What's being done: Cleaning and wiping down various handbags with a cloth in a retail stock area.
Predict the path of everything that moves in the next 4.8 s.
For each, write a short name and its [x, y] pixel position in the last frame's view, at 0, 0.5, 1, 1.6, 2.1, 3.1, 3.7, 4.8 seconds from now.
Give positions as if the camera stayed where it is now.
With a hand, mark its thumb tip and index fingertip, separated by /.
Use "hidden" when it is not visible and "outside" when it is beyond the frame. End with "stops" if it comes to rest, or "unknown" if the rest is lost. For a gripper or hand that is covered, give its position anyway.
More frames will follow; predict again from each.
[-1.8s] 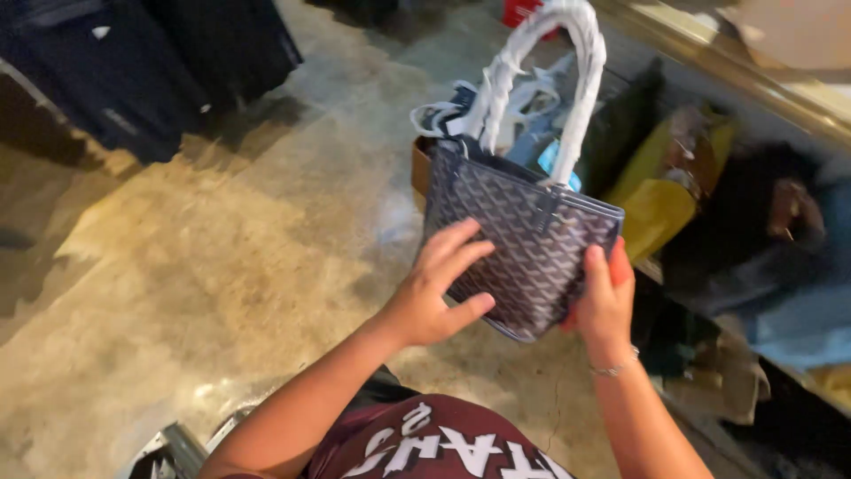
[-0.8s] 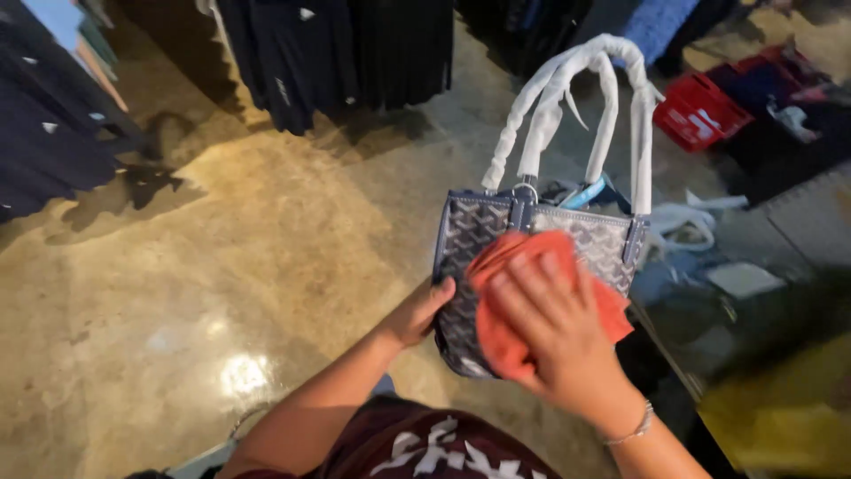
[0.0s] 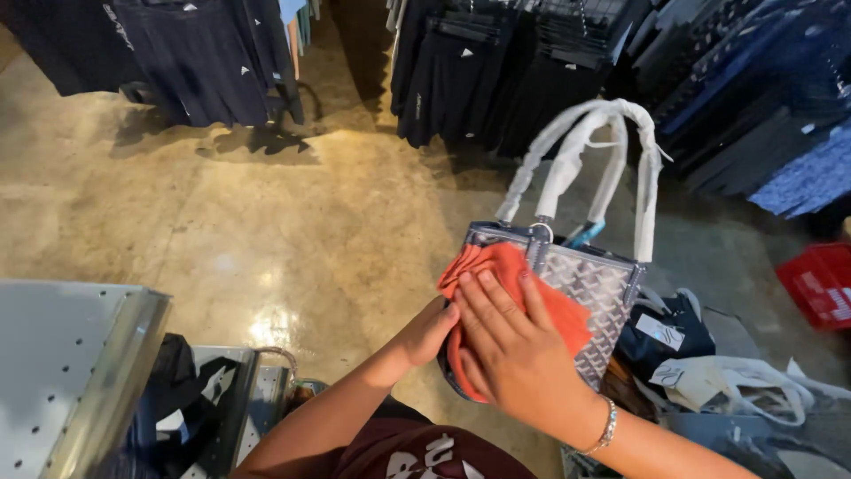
navy patterned tote bag: [558, 309] [486, 311] [478, 307] [514, 344] [501, 376] [533, 401] [481, 376] [462, 407]
orange-red cleaning cloth: [512, 306] [541, 287] [524, 298] [445, 306] [495, 419] [415, 331] [483, 384] [465, 410]
left hand: [458, 306]/[485, 297] [417, 298]/[456, 280] [416, 276]/[454, 287] [444, 295]/[470, 311] [452, 316]/[480, 344] [439, 327]/[461, 350] [439, 302]/[471, 330] [430, 340]/[469, 368]
right hand: [468, 346]/[462, 285] [514, 316]/[534, 259] [464, 318]/[511, 264] [402, 309]/[440, 274] [452, 396]/[525, 403] [364, 321]/[397, 287] [420, 378]/[478, 343] [440, 432]/[494, 385]

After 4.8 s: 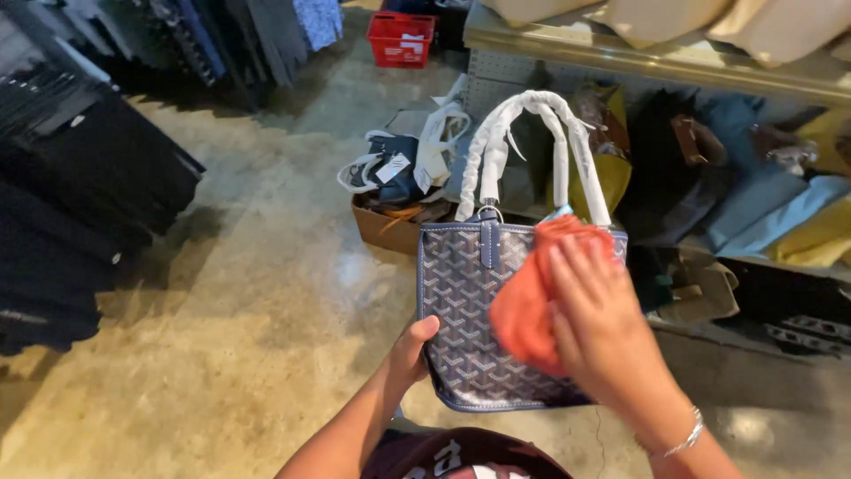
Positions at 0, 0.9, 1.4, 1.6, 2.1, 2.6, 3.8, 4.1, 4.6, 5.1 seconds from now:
navy patterned tote bag: [499, 313] [486, 278] [497, 296] [548, 292] [461, 251] [477, 231] [483, 265] [484, 274] [483, 279] [507, 267]
orange-red cleaning cloth: [545, 293] [598, 290] [560, 281] [501, 312] [501, 246] [456, 291] [476, 291] [541, 287] [529, 291] [492, 287]
left hand: [434, 321]/[463, 297] [417, 304]/[446, 284] [443, 305]/[478, 293] [448, 301]/[481, 294] [387, 281]/[424, 266] [384, 279]/[421, 260] [401, 287]/[431, 285] [400, 282]/[433, 285] [414, 286]/[445, 283] [428, 287]/[462, 276]
right hand: [551, 324]/[538, 258] [572, 305]/[584, 248] [539, 331]/[530, 268] [486, 348]/[469, 289] [478, 301]/[486, 230] [447, 339]/[447, 269] [471, 340]/[468, 272] [507, 342]/[544, 255] [506, 353]/[529, 260] [459, 347]/[492, 259]

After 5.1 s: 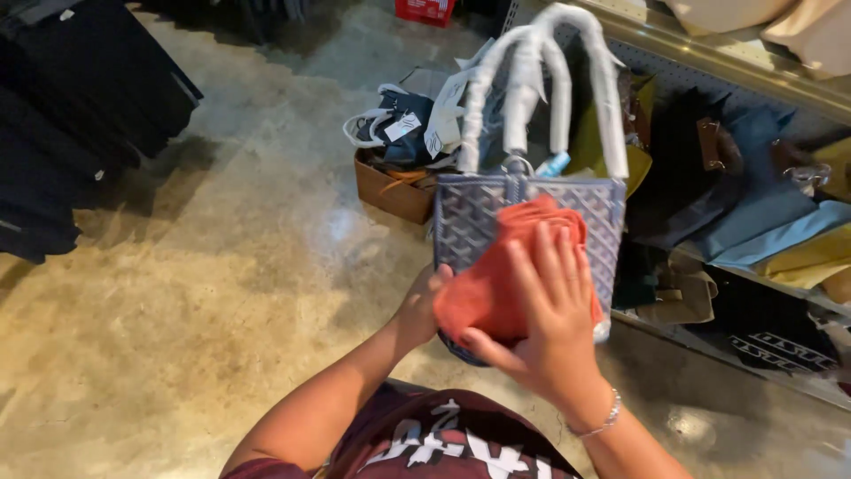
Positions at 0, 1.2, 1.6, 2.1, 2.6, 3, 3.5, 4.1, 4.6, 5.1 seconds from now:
navy patterned tote bag: [525, 253] [487, 253] [490, 251] [488, 269] [488, 254] [508, 265] [511, 260] [540, 282] [573, 270] [560, 340]
orange-red cleaning cloth: [512, 273] [579, 271] [545, 270] [612, 316] [604, 307] [551, 272] [534, 280] [543, 311] [617, 326] [688, 402]
left hand: [442, 265]/[476, 258] [393, 253]/[431, 239] [413, 258]/[455, 237] [367, 259]/[405, 240] [374, 257]/[408, 239] [429, 265]/[472, 244] [433, 272]/[467, 261] [431, 272]/[465, 272] [470, 261]/[510, 265] [494, 297]/[525, 303]
right hand: [470, 331]/[516, 244] [554, 330]/[601, 228] [509, 318]/[556, 221] [606, 342]/[613, 292] [610, 327]/[622, 267] [509, 333]/[517, 255] [499, 344]/[494, 280] [486, 357]/[479, 293] [565, 372]/[573, 307] [622, 424]/[689, 372]

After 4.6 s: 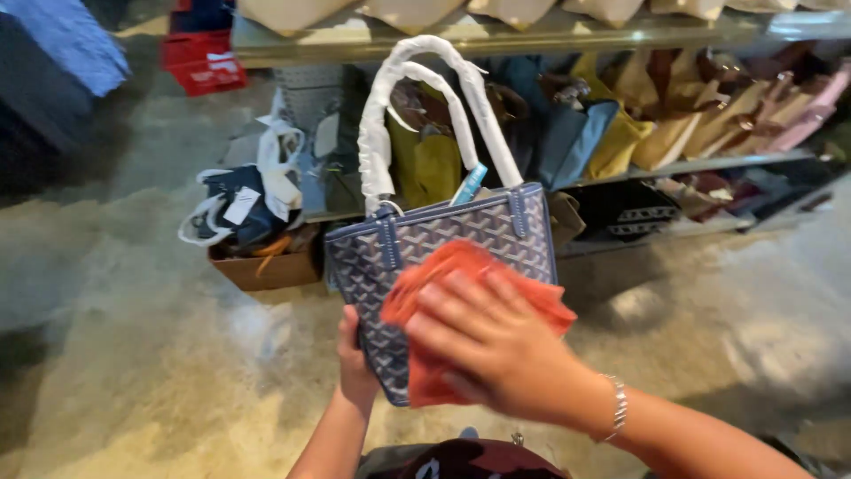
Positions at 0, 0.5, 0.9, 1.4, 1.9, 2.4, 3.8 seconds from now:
navy patterned tote bag: [439, 273] [467, 334] [572, 324] [770, 436] outside outside hidden
orange-red cleaning cloth: [465, 313] [553, 340] [692, 394] outside outside outside hidden
left hand: [351, 309]/[388, 295] [396, 326]/[426, 317] [490, 273]/[520, 283] [692, 369]/[713, 358] outside outside unknown
right hand: [448, 373]/[423, 317] [520, 386]/[541, 317] [662, 400]/[734, 380] outside outside outside outside

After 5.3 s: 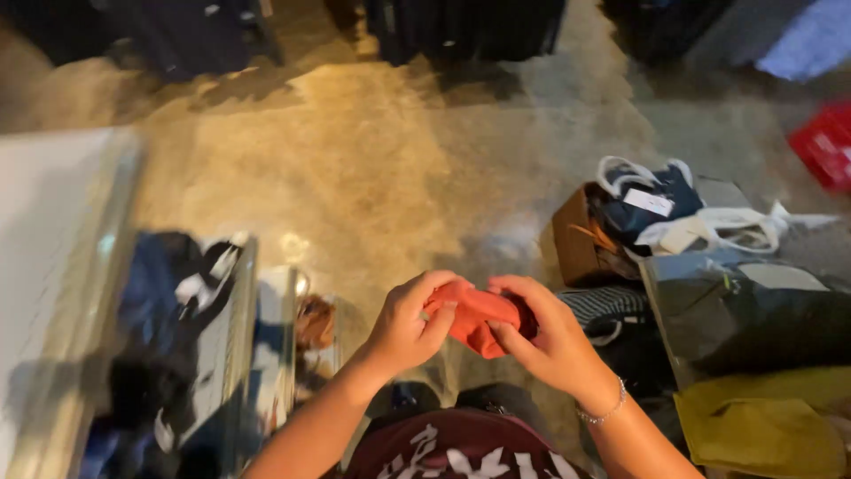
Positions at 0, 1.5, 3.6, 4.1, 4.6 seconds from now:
orange-red cleaning cloth: [476, 317] [634, 63] hidden hidden [570, 178]
left hand: [449, 305]/[460, 280] [626, 65]/[642, 68] [710, 167]/[720, 180] [771, 246]/[812, 265] [777, 232]/[776, 237]
right hand: [505, 330]/[497, 285] [629, 68]/[664, 61] unknown

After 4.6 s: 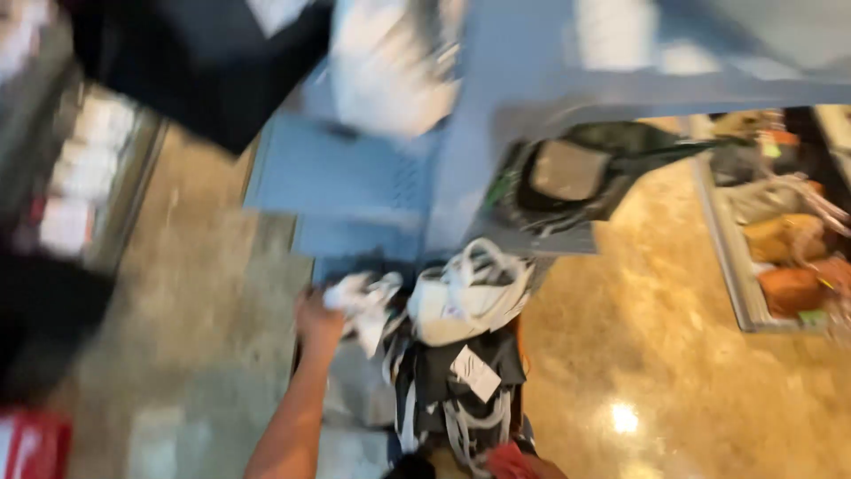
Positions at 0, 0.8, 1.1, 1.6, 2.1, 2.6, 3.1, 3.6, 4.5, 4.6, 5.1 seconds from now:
orange-red cleaning cloth: [509, 462] [730, 462] outside outside outside outside outside outside outside outside outside
cream patterned tote bag: [362, 313] [681, 449] outside outside outside outside outside outside outside outside outside
left hand: [335, 300]/[333, 296] [726, 433]/[719, 426] outside outside outside outside outside outside outside outside outside
right hand: [518, 451]/[499, 452] outside/[716, 436] outside outside outside outside outside outside outside outside outside

